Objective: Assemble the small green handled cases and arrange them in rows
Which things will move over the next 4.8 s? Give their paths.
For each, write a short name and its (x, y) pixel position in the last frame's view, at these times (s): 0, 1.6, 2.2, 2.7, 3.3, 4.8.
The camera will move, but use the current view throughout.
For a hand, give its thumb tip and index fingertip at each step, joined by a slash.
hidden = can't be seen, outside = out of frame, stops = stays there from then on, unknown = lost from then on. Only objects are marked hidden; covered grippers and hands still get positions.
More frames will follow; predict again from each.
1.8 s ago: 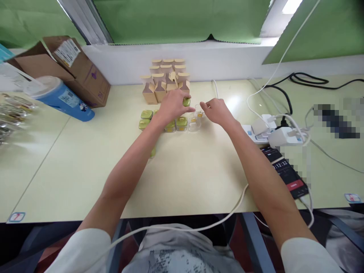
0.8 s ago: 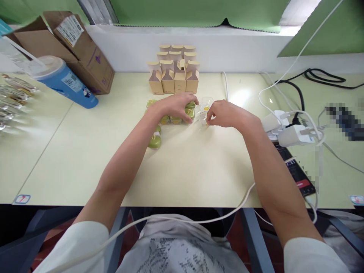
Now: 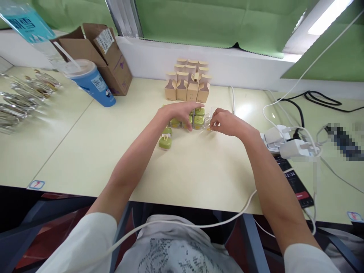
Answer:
green brush lid with loop handle: (165, 143) (165, 143) (165, 143) (194, 133) (194, 140) (205, 110)
clear case base with yellow sticker: (207, 125) (209, 123) (194, 141) (194, 145) (194, 145) (203, 119)
left hand: (191, 130)/(207, 109) (173, 123)/(177, 103) (158, 139)/(162, 139) (192, 128)/(188, 132) (188, 135)/(188, 140) (205, 117)/(199, 113)
right hand: (212, 126)/(210, 129) (207, 130)/(209, 108) (190, 145)/(190, 135) (203, 122)/(201, 122) (201, 126)/(199, 125) (187, 124)/(189, 101)

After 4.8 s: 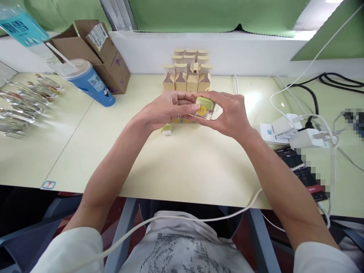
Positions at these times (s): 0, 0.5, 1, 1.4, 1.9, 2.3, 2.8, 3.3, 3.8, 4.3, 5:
green brush lid with loop handle: (205, 102) (202, 99) (211, 89) (233, 84) (224, 98) (216, 101) (211, 100) (211, 101) stops
clear case base with yellow sticker: (203, 111) (201, 109) (209, 98) (229, 90) (222, 104) (215, 107) stops
clear case base with yellow sticker: (212, 108) (212, 108) (212, 108) (212, 108) (212, 108) (212, 108) (212, 108) (211, 114) (215, 111) (216, 111) (211, 116)
left hand: (205, 109)/(199, 106) (203, 107)/(194, 101) (201, 86)/(197, 99) (184, 84)/(182, 89) (179, 90)/(179, 90) (166, 103)/(169, 96) (166, 112)/(167, 102) (165, 110)/(167, 103) (165, 103)/(165, 101) (164, 103)/(165, 99) (166, 106)/(167, 98)
right hand: (186, 119)/(188, 93) (192, 118)/(188, 87) (199, 102)/(203, 79) (227, 86)/(231, 77) (221, 105)/(220, 94) (218, 109)/(213, 99) (215, 108)/(210, 92) (215, 113)/(207, 99) (220, 113)/(210, 103) (218, 112)/(208, 100) (211, 113)/(206, 97)

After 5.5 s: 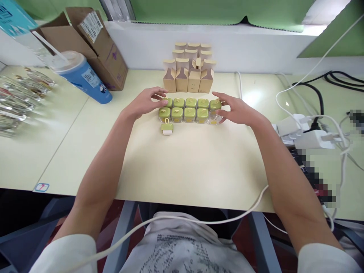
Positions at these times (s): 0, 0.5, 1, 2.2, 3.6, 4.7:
green brush lid with loop handle: (167, 128) (167, 128) (167, 128) (171, 135) (232, 90) (205, 85)
clear case base with yellow sticker: (215, 118) (214, 118) (212, 118) (213, 119) (211, 118) (201, 97)
left hand: (170, 105)/(169, 94) (174, 102)/(173, 95) (172, 99)/(171, 96) (152, 73)/(151, 78) (212, 123)/(207, 123) (204, 93)/(200, 77)
right hand: (215, 112)/(211, 93) (214, 112)/(210, 98) (213, 112)/(210, 97) (168, 141)/(167, 130) (245, 51)/(229, 84) (200, 109)/(202, 74)

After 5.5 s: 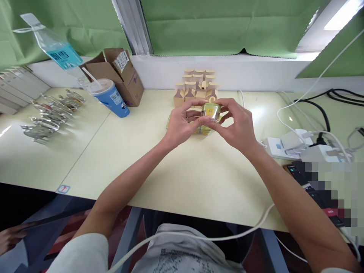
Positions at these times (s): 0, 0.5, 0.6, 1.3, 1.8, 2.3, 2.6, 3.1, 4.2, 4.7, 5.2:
green brush lid with loop handle: (212, 108) (212, 109) (212, 108) (218, 129) stops
clear case base with yellow sticker: (210, 115) (211, 117) (210, 116) (218, 134) stops
left hand: (213, 121)/(207, 104) (217, 123)/(208, 106) (214, 121)/(209, 105) (175, 104)/(173, 107) (177, 105)/(178, 111) (175, 104)/(179, 111) (169, 100)/(177, 109) (169, 101)/(176, 109) (164, 134)/(166, 135) stops
right hand: (201, 126)/(210, 108) (204, 126)/(211, 106) (205, 125)/(212, 106) (219, 136)/(213, 114) (218, 110)/(215, 108) (215, 112)/(210, 113) (224, 109)/(215, 110) (223, 110)/(216, 111) (233, 133)/(234, 134) stops

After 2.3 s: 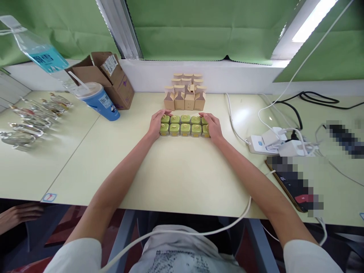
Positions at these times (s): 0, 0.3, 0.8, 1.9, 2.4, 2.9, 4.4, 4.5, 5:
green brush lid with loop handle: (165, 119) (165, 119) (165, 119) (166, 120) (166, 120) (166, 120) (175, 155) (179, 157) (196, 151)
green brush lid with loop handle: (164, 127) (164, 128) (165, 127) (165, 128) (165, 128) (165, 128) (174, 166) (179, 165) (184, 161)
pair of clear case bases: (164, 133) (164, 134) (165, 132) (165, 134) (165, 134) (165, 134) (175, 165) (179, 164) (184, 153)
left hand: (165, 106)/(169, 113) (160, 103)/(168, 111) (159, 104)/(167, 111) (156, 136)/(158, 137) (156, 136)/(159, 138) (157, 135)/(159, 137) (181, 178)/(179, 150) (185, 178)/(184, 151) (189, 173)/(186, 135)
right hand: (203, 113)/(199, 115) (211, 111)/(204, 111) (211, 111)/(205, 112) (221, 132)/(221, 133) (222, 135)/(221, 134) (221, 135)/(220, 134) (178, 154)/(174, 152) (181, 151)/(177, 154) (205, 150)/(198, 154)

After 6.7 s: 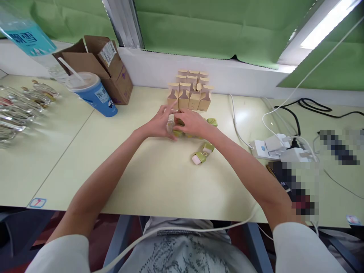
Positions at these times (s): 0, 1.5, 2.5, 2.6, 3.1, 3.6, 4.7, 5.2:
pair of green brush lids with loop handles: (179, 127) (181, 113) (178, 158) stops
pair of green brush lids with loop handles: (191, 127) (191, 127) (190, 124) (190, 124) (189, 124) (189, 124) (190, 125) (200, 113)
left hand: (178, 143)/(179, 104) (182, 142)/(179, 102) (194, 141)/(195, 104) (195, 139)/(195, 104) (190, 137)/(195, 102) (191, 139)/(194, 103) (195, 140)/(193, 101) (191, 138)/(193, 102)
right hand: (175, 127)/(177, 125) (185, 116)/(186, 125) (191, 126)/(190, 126) (191, 125)/(189, 126) (192, 125)/(192, 130) (194, 125)/(190, 128) (195, 123)/(195, 132) (207, 112)/(202, 119)

